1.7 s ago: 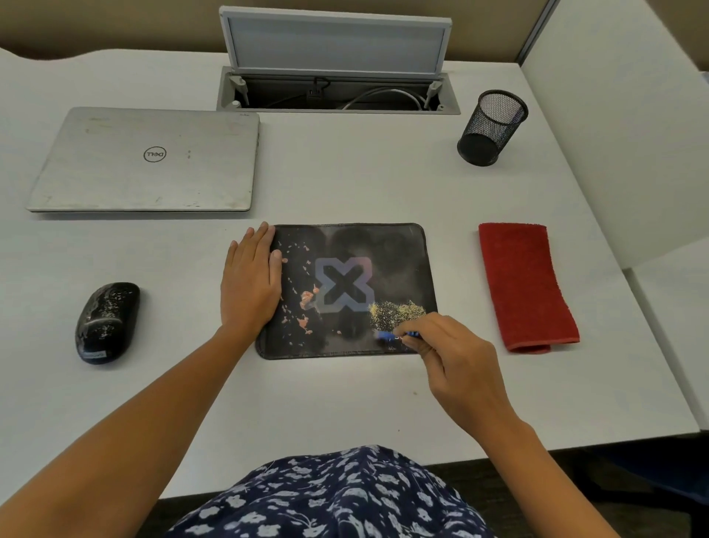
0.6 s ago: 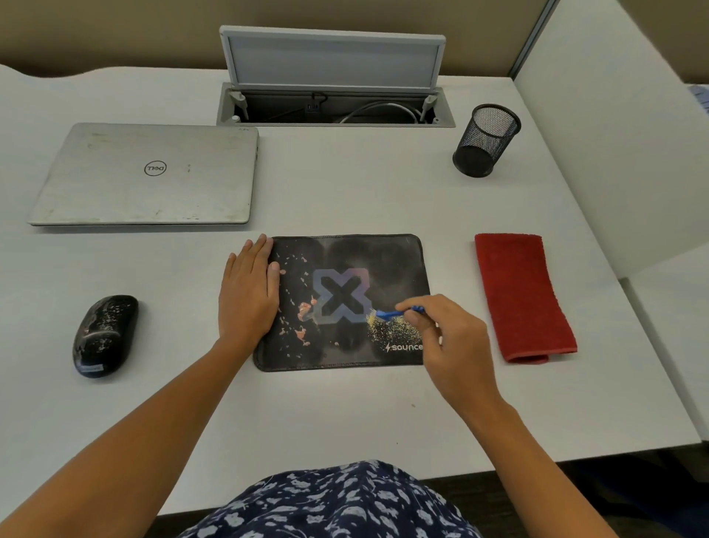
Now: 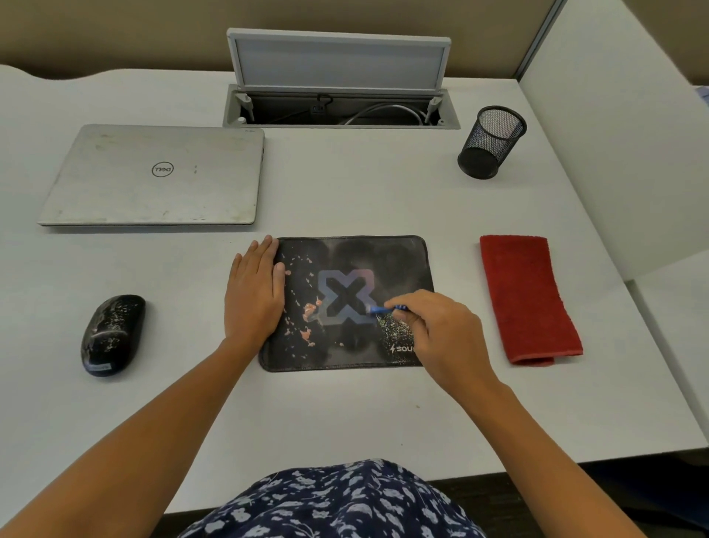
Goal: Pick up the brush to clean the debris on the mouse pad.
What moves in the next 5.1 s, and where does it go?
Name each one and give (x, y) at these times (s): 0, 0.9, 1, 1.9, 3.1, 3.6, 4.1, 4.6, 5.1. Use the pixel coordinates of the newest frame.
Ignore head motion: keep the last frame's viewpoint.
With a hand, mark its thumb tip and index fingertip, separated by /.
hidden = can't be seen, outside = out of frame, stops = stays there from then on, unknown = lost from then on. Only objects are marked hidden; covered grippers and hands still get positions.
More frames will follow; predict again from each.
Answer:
small blue brush: (388, 310) (408, 316) (406, 296) (424, 309) (445, 317) (451, 306) (433, 303) (460, 284) (422, 272)
right hand: (399, 311)/(392, 310) (419, 303)/(410, 305) (421, 298)/(410, 295) (431, 298)/(429, 304) (457, 308)/(452, 308) (462, 303)/(457, 305) (439, 301)/(440, 309) (467, 278)/(464, 281) (449, 256)/(441, 262)

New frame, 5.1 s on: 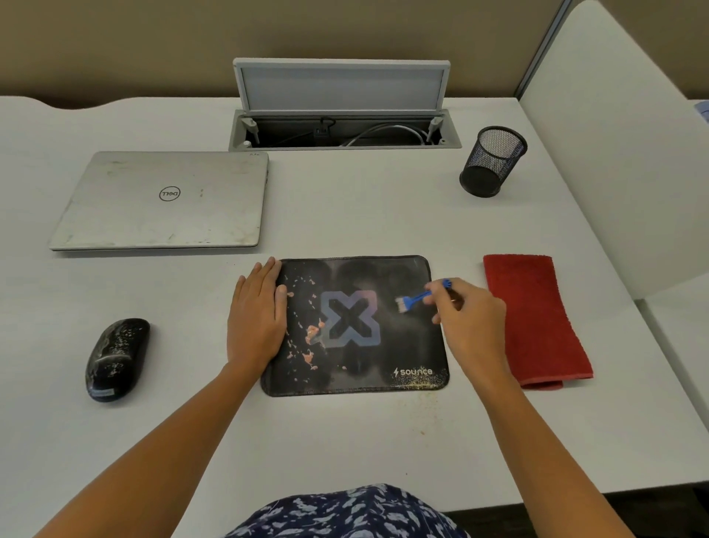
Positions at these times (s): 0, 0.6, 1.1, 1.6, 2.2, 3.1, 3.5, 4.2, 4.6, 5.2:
small blue brush: (424, 294) (421, 267) (449, 261) (419, 257) (454, 242) (455, 352) (461, 366) (458, 387) (457, 394) (455, 377)
right hand: (451, 279)/(443, 283) (429, 260)/(423, 262) (452, 255)/(449, 258) (432, 245)/(429, 251) (454, 235)/(450, 240) (462, 334)/(457, 335) (470, 373)/(466, 359) (464, 395)/(460, 380) (472, 395)/(466, 377) (464, 385)/(460, 370)

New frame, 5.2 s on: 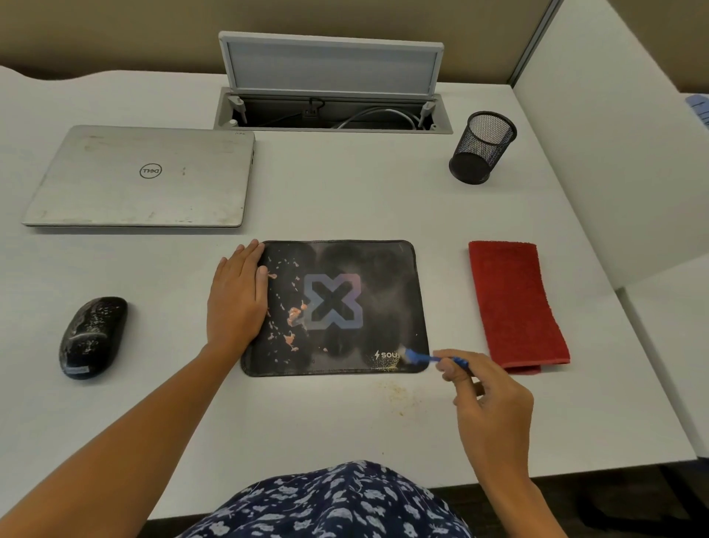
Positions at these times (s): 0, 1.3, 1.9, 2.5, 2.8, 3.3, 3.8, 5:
small blue brush: (433, 359) (415, 348) (398, 353) (390, 364) (380, 364) (397, 358) (441, 347) (449, 302)
right hand: (442, 367)/(438, 352) (427, 358)/(417, 346) (408, 355)/(399, 346) (400, 350)/(390, 349) (384, 355)/(377, 350) (408, 352)/(397, 354) (450, 335)/(440, 334) (454, 299)/(452, 295)

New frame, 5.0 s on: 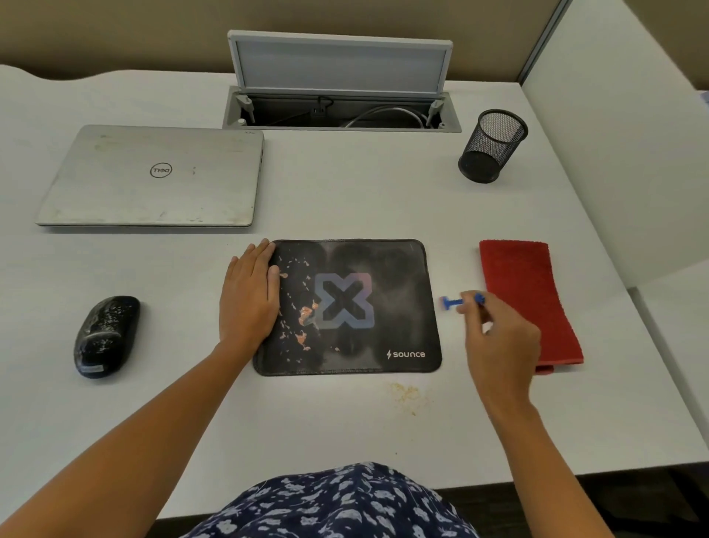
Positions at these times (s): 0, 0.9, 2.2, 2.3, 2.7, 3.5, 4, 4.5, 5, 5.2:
small blue brush: (462, 301) (448, 286) (414, 364) (412, 342) (414, 323) (389, 348) (381, 316) (455, 287) (435, 300) (404, 337)
right hand: (467, 298)/(465, 294) (458, 279)/(453, 289) (426, 354)/(412, 358) (427, 336)/(413, 334) (427, 314)/(416, 319) (397, 321)/(389, 332) (389, 303)/(385, 303) (464, 282)/(464, 285) (435, 301)/(428, 302) (429, 320)/(422, 323)

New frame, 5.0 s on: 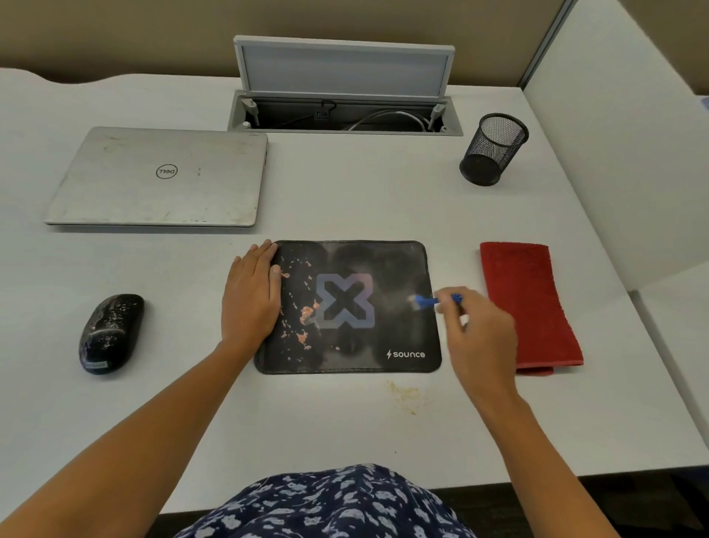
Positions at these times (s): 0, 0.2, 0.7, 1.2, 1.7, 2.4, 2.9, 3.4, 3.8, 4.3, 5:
small blue brush: (435, 301) (404, 337) (469, 343) (475, 345) (435, 336) (401, 312) (446, 254) (438, 230) (451, 214) (435, 220) (440, 240)
right hand: (435, 301)/(429, 303) (429, 320)/(422, 323) (472, 341)/(470, 340) (464, 347)/(462, 344) (441, 332)/(433, 328) (425, 293)/(418, 298) (454, 247)/(451, 251) (436, 219)/(436, 227) (447, 211)/(447, 223) (442, 217)/(442, 226) (448, 226)/(447, 238)

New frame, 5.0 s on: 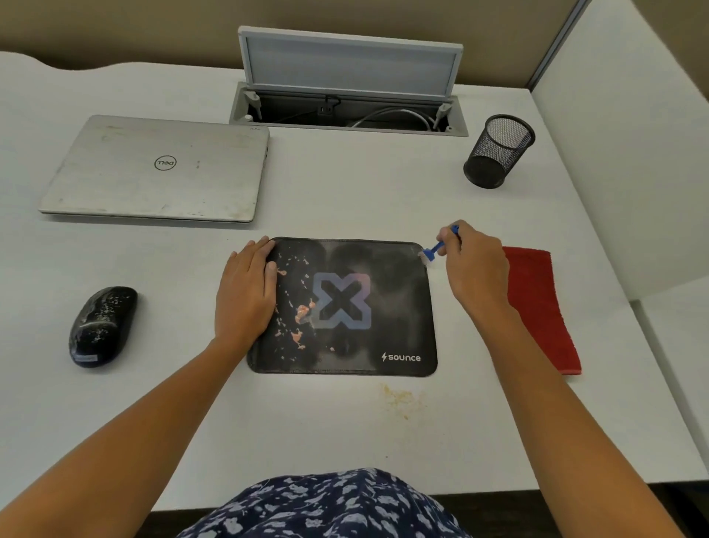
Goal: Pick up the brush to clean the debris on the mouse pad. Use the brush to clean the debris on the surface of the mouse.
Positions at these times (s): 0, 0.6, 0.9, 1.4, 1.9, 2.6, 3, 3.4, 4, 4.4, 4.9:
small blue brush: (441, 243) (441, 353) (441, 359) (442, 338) (373, 311) (171, 295) (119, 288) (111, 286) (143, 273) (146, 259) (122, 278)
left hand: (270, 263)/(270, 242) (269, 263)/(270, 243) (269, 263)/(270, 243) (272, 267)/(270, 244) (231, 299)/(218, 280) (67, 358)/(45, 267) (78, 380)/(89, 274) (88, 373)/(101, 280) (93, 369)/(101, 281) stops
right hand: (449, 229)/(447, 240) (452, 320)/(444, 338) (455, 342)/(444, 352) (459, 333)/(441, 329) (388, 302)/(374, 301) (181, 274)/(175, 283) (126, 269)/(121, 281) (121, 268)/(118, 280) (150, 257)/(144, 266) (148, 245)/(146, 253) (132, 258)/(128, 269)

